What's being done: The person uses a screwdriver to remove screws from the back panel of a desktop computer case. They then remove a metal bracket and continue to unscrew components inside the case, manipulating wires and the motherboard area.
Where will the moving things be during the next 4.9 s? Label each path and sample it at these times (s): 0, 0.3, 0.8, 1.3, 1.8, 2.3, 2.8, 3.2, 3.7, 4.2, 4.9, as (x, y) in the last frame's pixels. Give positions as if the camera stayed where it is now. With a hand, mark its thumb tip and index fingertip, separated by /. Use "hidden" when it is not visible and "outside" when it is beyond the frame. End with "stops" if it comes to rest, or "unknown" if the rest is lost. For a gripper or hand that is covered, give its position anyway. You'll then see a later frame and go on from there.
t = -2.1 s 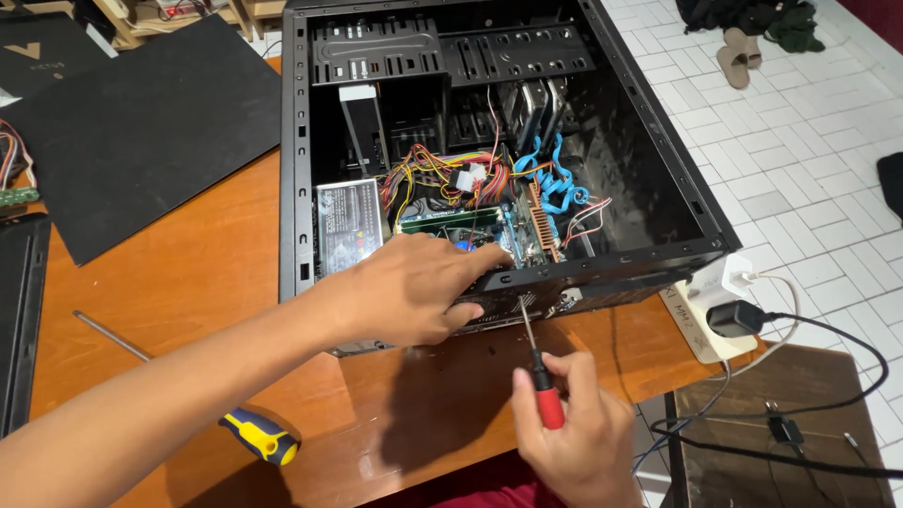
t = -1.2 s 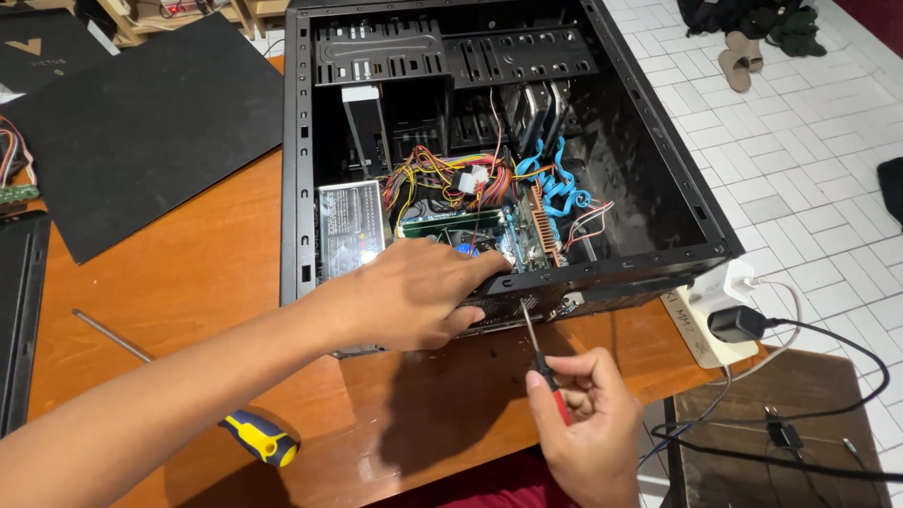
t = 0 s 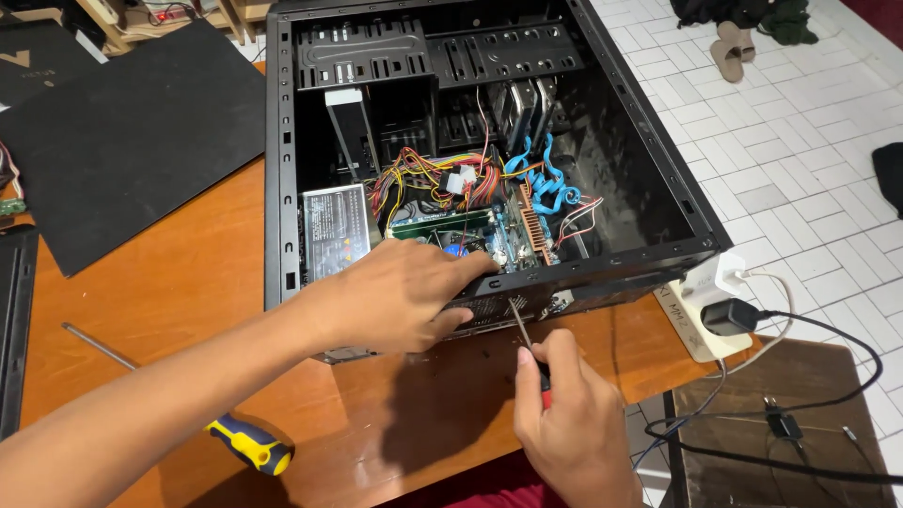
red and black screwdriver: (538, 364) (538, 362) (560, 275) (589, 160) (554, 184) (541, 195) (538, 207) (538, 211) (532, 216) (538, 218) (542, 219)
bundle of multicolored power wires: (437, 178) (437, 178) (437, 178) (437, 178) (443, 171) (439, 168) (456, 160) (451, 157) (438, 165) (453, 188) (455, 187)
left hand: (463, 314)/(473, 278) (460, 314)/(462, 284) (451, 269)/(466, 276) (430, 263)/(471, 283) (433, 256)/(418, 243) (428, 252)/(432, 249) (425, 228)/(414, 210) (420, 208)/(408, 198) (374, 179)/(382, 199) (386, 232)/(422, 224) (398, 228)/(415, 224)
right hand: (524, 359)/(538, 368) (535, 344)/(545, 357) (559, 365)/(535, 352) (558, 147)/(543, 150) (538, 187)/(519, 175) (525, 195)/(516, 194) (526, 206)/(514, 201) (527, 211)/(513, 210) stops

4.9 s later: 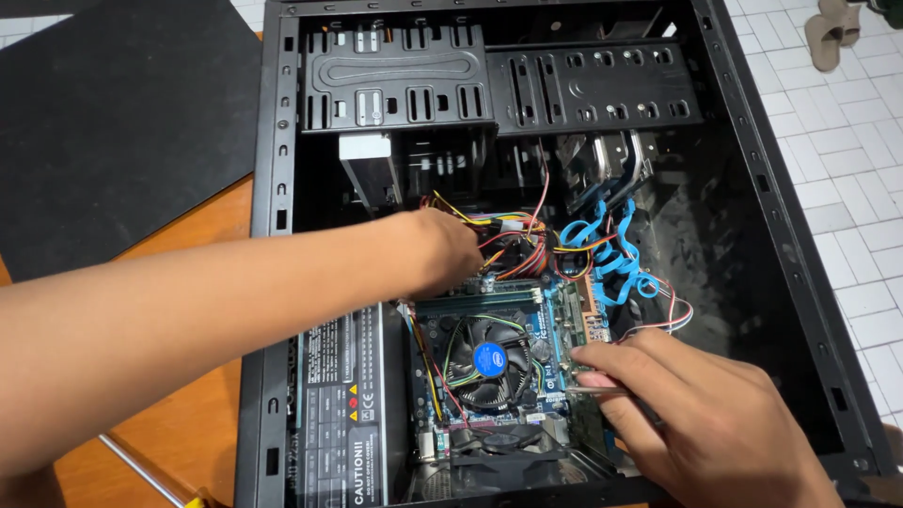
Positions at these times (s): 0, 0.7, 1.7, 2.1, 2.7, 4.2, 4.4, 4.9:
left hand: (419, 290)/(438, 277) (397, 301)/(472, 269) (408, 291)/(440, 267) (421, 290)/(430, 269) (425, 274)/(420, 282) (421, 276)/(414, 294) (428, 284)/(414, 281) (421, 304)/(433, 274)

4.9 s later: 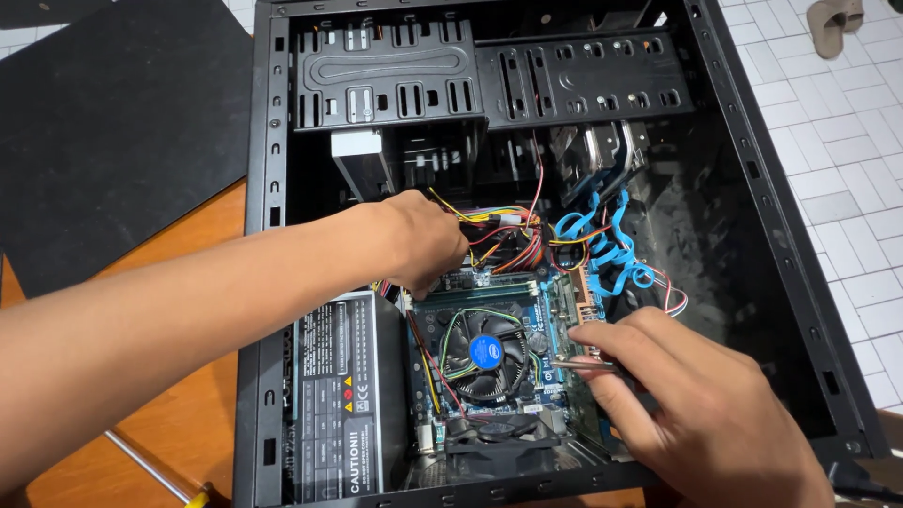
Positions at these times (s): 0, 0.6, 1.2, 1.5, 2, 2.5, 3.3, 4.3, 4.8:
red and black screwdriver: (615, 368) (616, 371) (620, 369) (624, 369) (688, 353) outside outside outside outside
bundle of multicolored power wires: (485, 237) (502, 239) (526, 236) (529, 237) (482, 238) stops
left hand: (418, 299)/(430, 269) (421, 315)/(462, 260) (474, 305)/(498, 259) (473, 302)/(497, 260) (560, 355)/(502, 343) outside/(451, 465) (505, 493)/(503, 473) (505, 489)/(517, 450) (502, 493)/(543, 418)
right hand: (595, 363)/(578, 341) (595, 365)/(578, 342) (604, 361)/(583, 344) (605, 360)/(586, 345) (666, 340)/(633, 298) outside outside outside outside

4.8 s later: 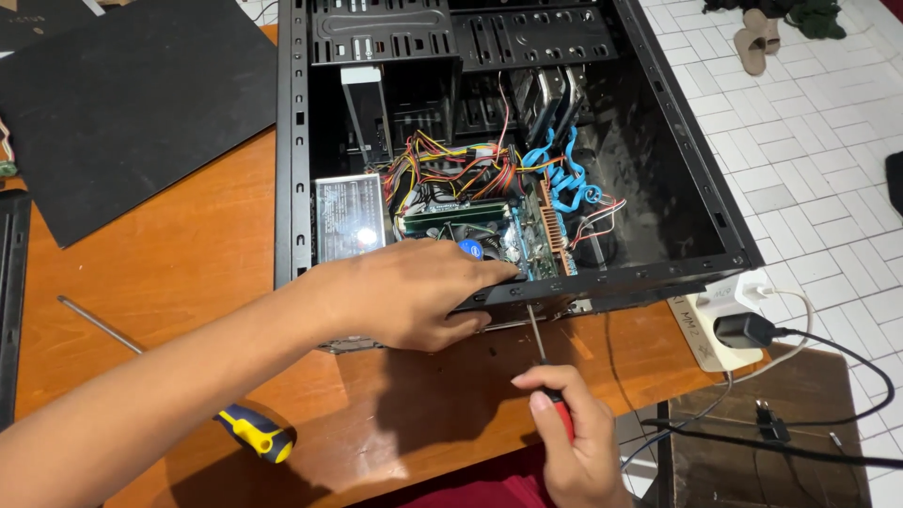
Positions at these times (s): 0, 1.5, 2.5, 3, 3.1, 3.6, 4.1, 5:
red and black screwdriver: (546, 375) (595, 382) (516, 391) (519, 384) (519, 383) (512, 378) (501, 372) (483, 371)
small metal screw: hidden hidden (466, 352) (473, 350) (473, 349) (462, 335) (452, 324) hidden
left hand: (480, 323)/(510, 274) (455, 326)/(442, 289) (439, 329)/(433, 294) (440, 329)/(432, 296) (439, 330)/(429, 298) (441, 327)/(427, 303) stops
right hand: (538, 396)/(517, 386) (567, 377)/(565, 371) (463, 364)/(474, 352) (470, 356)/(481, 350) (471, 355)/(483, 351) (459, 344)/(472, 339) (450, 336)/(462, 329) (447, 329)/(459, 319)

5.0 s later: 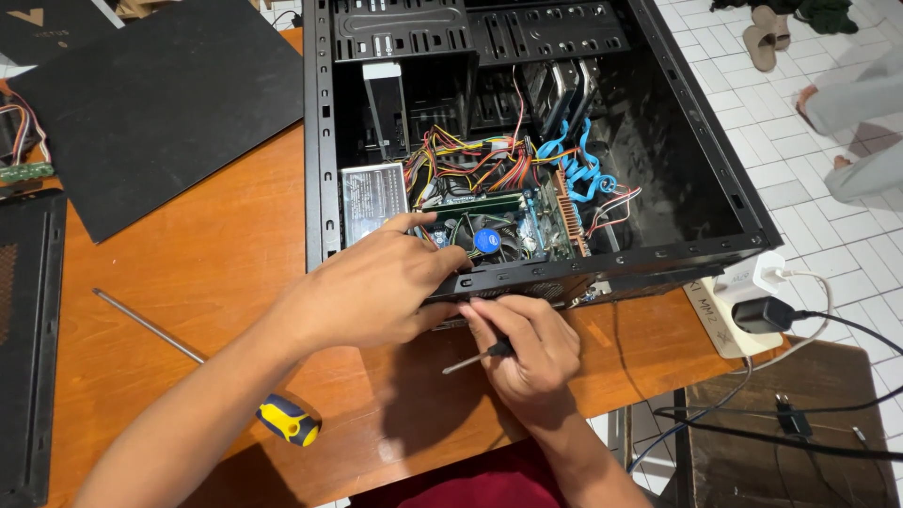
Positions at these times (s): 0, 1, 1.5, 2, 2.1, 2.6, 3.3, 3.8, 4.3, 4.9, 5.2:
red and black screwdriver: (499, 349) (508, 337) (553, 355) (516, 373) (510, 373) (508, 372) (485, 384) (489, 383) (497, 382) stops
right hand: (465, 308)/(476, 299) (459, 310)/(490, 311) (533, 358)/(513, 327) (509, 389)/(508, 381) (513, 390)/(505, 378) (515, 388)/(502, 373) (492, 422)/(484, 382) (510, 407)/(506, 403) (514, 394)/(525, 393) (497, 373)/(494, 372) (509, 366)/(491, 364)

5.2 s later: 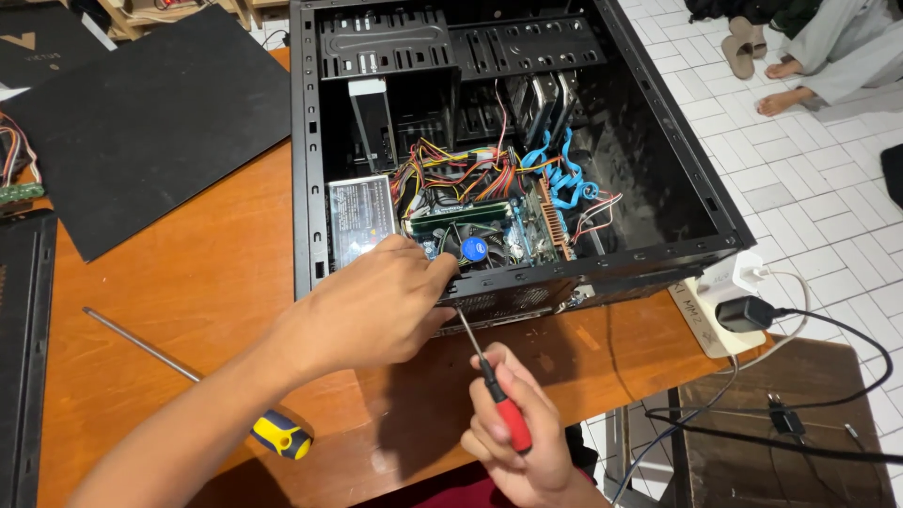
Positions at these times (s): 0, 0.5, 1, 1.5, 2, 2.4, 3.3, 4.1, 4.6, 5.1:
left hand: (456, 313)/(431, 299) (457, 310)/(437, 301) (450, 324)/(468, 285) (445, 336)/(437, 296) (443, 315)/(418, 290) (446, 315)/(424, 294) (452, 313)/(433, 299) (449, 311)/(425, 299) stops
right hand: (499, 369)/(481, 367) (497, 363)/(486, 388) (478, 368)/(483, 385) (485, 379)/(489, 384) (487, 395)/(485, 370) (474, 387)/(499, 401) (496, 374)/(509, 401) (483, 378)/(506, 418) (498, 375)/(497, 389) (477, 387)/(493, 382)

